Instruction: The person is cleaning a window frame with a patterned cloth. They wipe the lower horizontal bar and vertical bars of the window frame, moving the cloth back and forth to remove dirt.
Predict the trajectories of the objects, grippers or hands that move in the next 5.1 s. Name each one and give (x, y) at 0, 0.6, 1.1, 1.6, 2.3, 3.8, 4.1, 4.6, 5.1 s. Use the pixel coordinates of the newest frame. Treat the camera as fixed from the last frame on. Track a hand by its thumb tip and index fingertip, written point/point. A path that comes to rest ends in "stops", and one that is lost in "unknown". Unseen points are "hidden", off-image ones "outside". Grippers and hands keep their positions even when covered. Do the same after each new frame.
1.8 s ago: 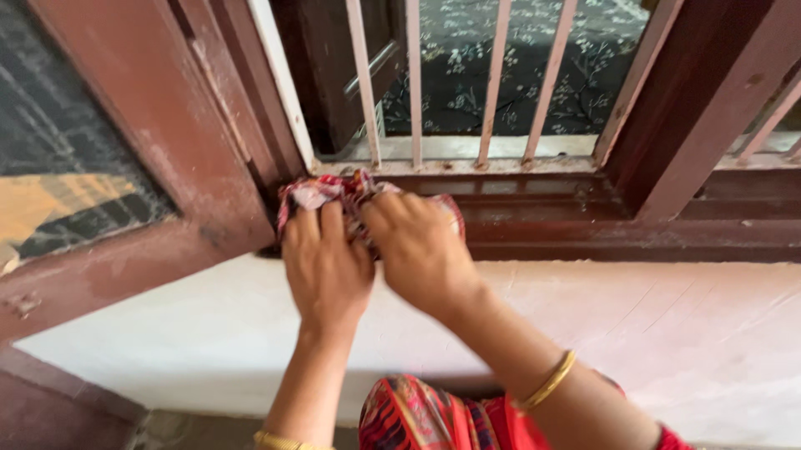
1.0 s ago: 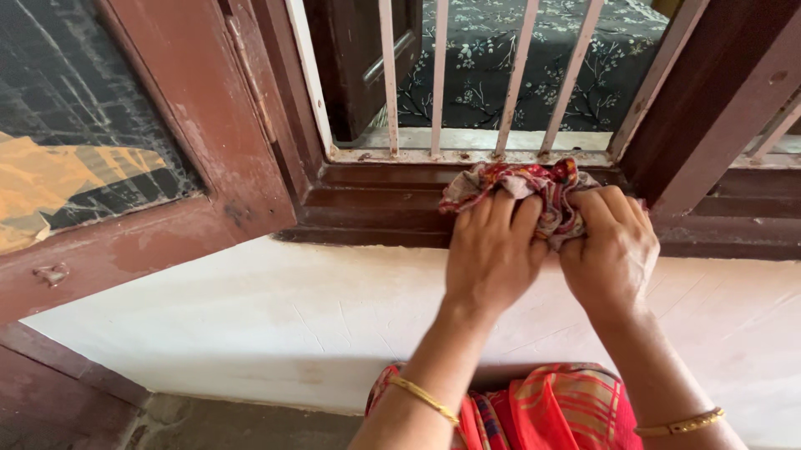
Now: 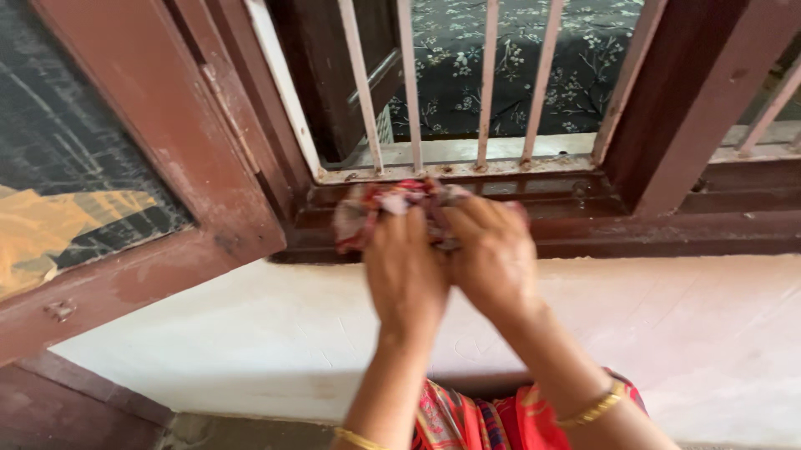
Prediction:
red patterned cloth: (428, 212) (498, 186) (377, 186) (477, 175) (568, 243) (511, 250) (421, 253) (319, 260) (427, 251)
left hand: (426, 244)/(422, 225) (483, 207)/(468, 181) (371, 203)/(357, 181) (474, 200)/(460, 177) (558, 272)/(550, 246) (493, 291)/(488, 257) (411, 274)/(397, 254) (319, 284)/(307, 259) (411, 269)/(407, 247)
right hand: (453, 243)/(444, 211) (553, 203)/(531, 180) (393, 203)/(386, 195) (514, 199)/(497, 181) (602, 263)/(591, 239) (539, 280)/(525, 254) (460, 278)/(443, 260) (343, 283)/(336, 274) (447, 280)/(430, 257)

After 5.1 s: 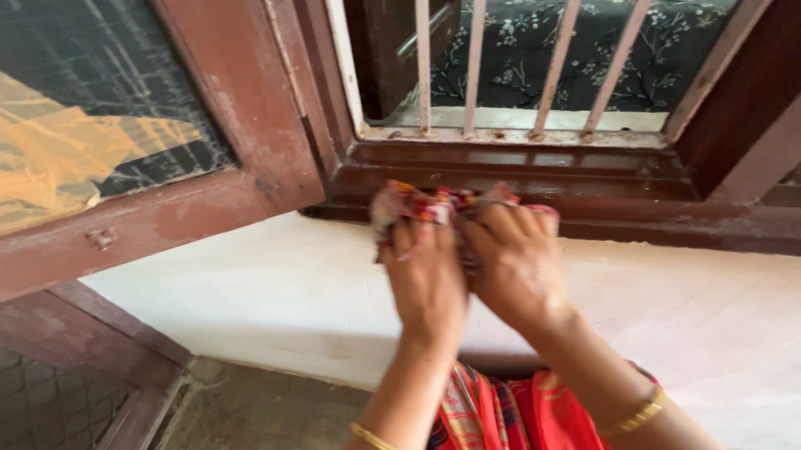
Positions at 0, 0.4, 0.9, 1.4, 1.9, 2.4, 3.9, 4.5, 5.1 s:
red patterned cloth: (458, 217) (610, 200) (504, 186) (421, 174) (630, 231) outside outside outside outside
left hand: (440, 234)/(438, 211) (606, 242)/(604, 199) (479, 208)/(470, 180) (410, 203)/(400, 174) (616, 258)/(618, 218) outside outside outside outside
right hand: (477, 249)/(461, 224) (647, 227)/(642, 203) (548, 219)/(529, 185) (443, 206)/(432, 180) (648, 260)/(653, 231) outside outside outside outside

